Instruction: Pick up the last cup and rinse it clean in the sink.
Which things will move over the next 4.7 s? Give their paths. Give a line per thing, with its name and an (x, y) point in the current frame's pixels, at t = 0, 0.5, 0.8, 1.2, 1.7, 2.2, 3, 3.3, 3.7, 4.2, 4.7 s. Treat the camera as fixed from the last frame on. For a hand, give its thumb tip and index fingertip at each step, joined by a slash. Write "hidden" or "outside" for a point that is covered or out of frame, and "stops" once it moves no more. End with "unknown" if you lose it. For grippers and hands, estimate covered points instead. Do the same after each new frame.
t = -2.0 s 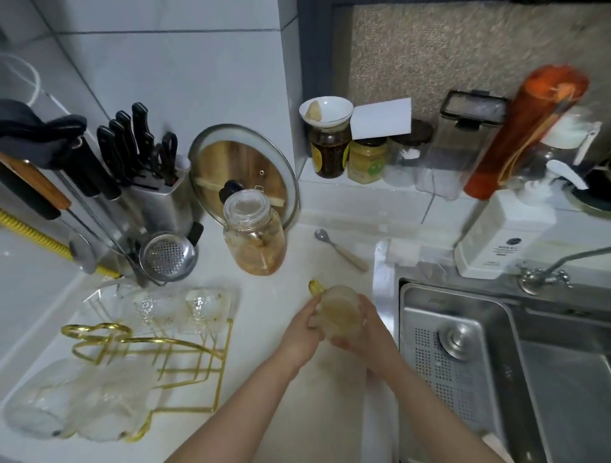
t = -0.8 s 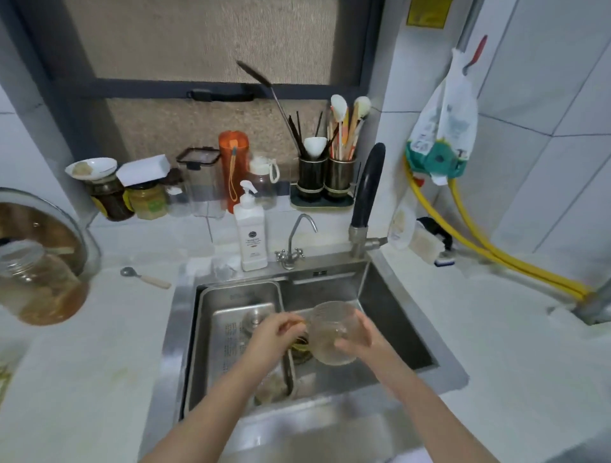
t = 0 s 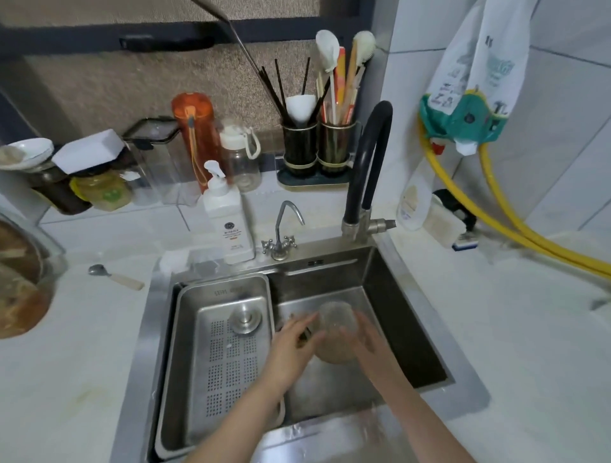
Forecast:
textured glass cup with gold handle: (335, 332) (338, 326) (350, 304) (354, 269) (356, 256) (354, 261) (349, 269) (346, 273) (350, 262) (349, 277) (340, 270)
left hand: (326, 333)/(319, 315) (330, 306)/(325, 307) (323, 296)/(316, 286) (331, 276)/(331, 272) (335, 262)/(335, 259) (333, 268)/(333, 264) (329, 276)/(328, 272) (326, 278)/(327, 275) (349, 273)/(337, 252) (352, 291)/(335, 261) (343, 279)/(324, 252)
right hand: (340, 330)/(349, 309) (349, 303)/(347, 305) (345, 303)/(356, 285) (356, 291)/(352, 249) (391, 222)/(391, 223) (397, 225)/(390, 225) (390, 235)/(390, 234) (362, 269)/(355, 257) (336, 275)/(344, 246) (338, 290)/(350, 262) (331, 287)/(342, 257)

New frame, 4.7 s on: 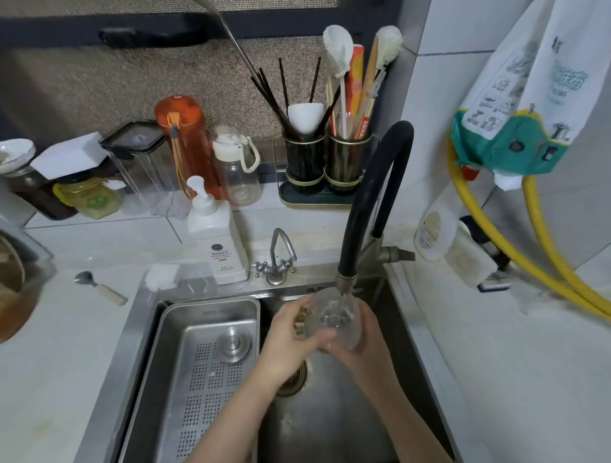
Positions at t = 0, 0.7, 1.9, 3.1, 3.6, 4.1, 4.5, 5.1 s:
textured glass cup with gold handle: (333, 320) (333, 330) (336, 345) (324, 310) (317, 317) (318, 318) (320, 311) (329, 317)
left hand: (335, 334)/(317, 294) (333, 332)/(315, 301) (330, 330)/(312, 315) (319, 305)/(283, 270) (329, 313)/(309, 280) (325, 304)/(307, 285) (316, 282)/(319, 287) (336, 298)/(317, 277)
right hand: (320, 340)/(338, 302) (327, 341)/(336, 309) (337, 326)/(337, 340) (324, 318)/(328, 295) (322, 310)/(325, 309) (335, 298)/(342, 317) (319, 319)/(310, 327) (338, 297)/(328, 306)

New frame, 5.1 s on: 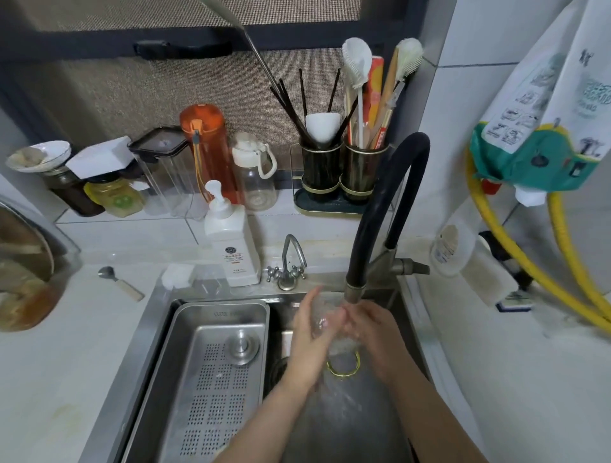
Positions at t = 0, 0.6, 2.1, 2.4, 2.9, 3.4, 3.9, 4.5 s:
textured glass cup with gold handle: (336, 327) (334, 325) (341, 325) (340, 323) (337, 328) (334, 331) (341, 359) (337, 391)
left hand: (344, 308)/(326, 286) (330, 292)/(328, 282) (325, 294)/(331, 297) (319, 294)/(335, 305) (326, 301)/(324, 307) (324, 318)/(313, 300) (340, 338)/(339, 347) (330, 342)/(326, 350)
right hand: (346, 306)/(335, 315) (338, 308)/(333, 321) (322, 325)/(318, 321) (321, 327)/(325, 320) (323, 344)/(327, 349) (325, 325)/(340, 293) (337, 344)/(336, 338) (335, 357)/(345, 347)

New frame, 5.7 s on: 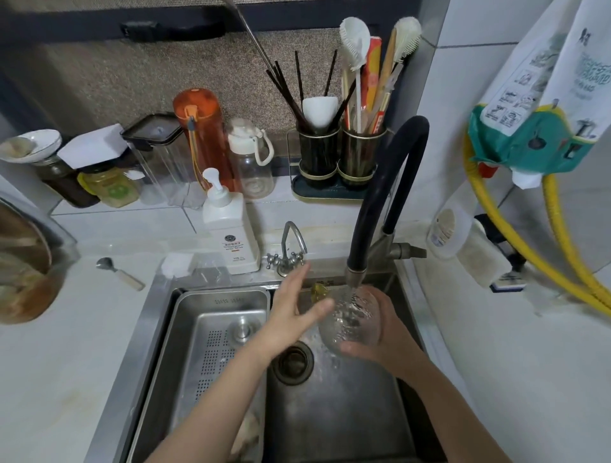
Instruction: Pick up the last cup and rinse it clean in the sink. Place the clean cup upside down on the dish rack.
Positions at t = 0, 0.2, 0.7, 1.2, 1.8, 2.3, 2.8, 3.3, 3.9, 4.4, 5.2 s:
textured glass cup with gold handle: (349, 319) (349, 313) (336, 318) (342, 316) (351, 311) (344, 350) (324, 399) (328, 418) outside outside outside
left hand: (336, 302)/(319, 269) (315, 293)/(321, 288) (303, 316)/(308, 300) (307, 313)/(311, 305) (316, 316)/(318, 307) (303, 355)/(308, 354) (305, 395)/(301, 369) (292, 404)/(325, 413) outside/(142, 455) outside outside
right hand: (337, 353)/(352, 293) (344, 337)/(352, 282) (333, 344)/(341, 295) (365, 284)/(363, 273) (389, 270)/(396, 255) (355, 354)/(352, 333) (328, 389)/(341, 364) (336, 421)/(354, 379) outside/(190, 424) outside outside

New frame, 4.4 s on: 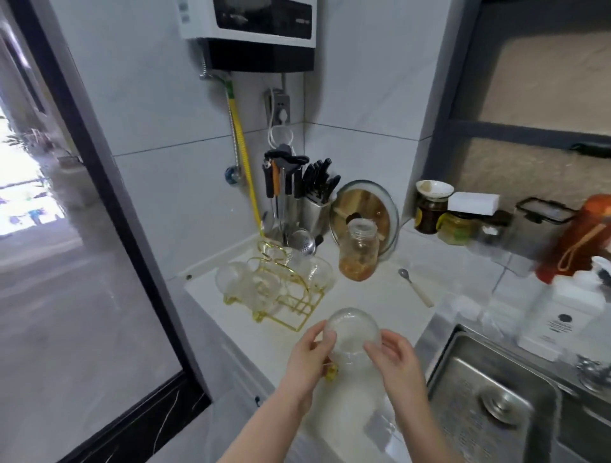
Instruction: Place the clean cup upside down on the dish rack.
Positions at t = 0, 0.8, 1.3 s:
textured glass cup with gold handle: (351, 339) (282, 296) (286, 304)
left hand: (338, 331)/(338, 324) (267, 300)/(267, 302) (275, 302)/(271, 309)
right hand: (363, 345)/(372, 335) (292, 295)/(296, 285) (296, 296)/(299, 293)

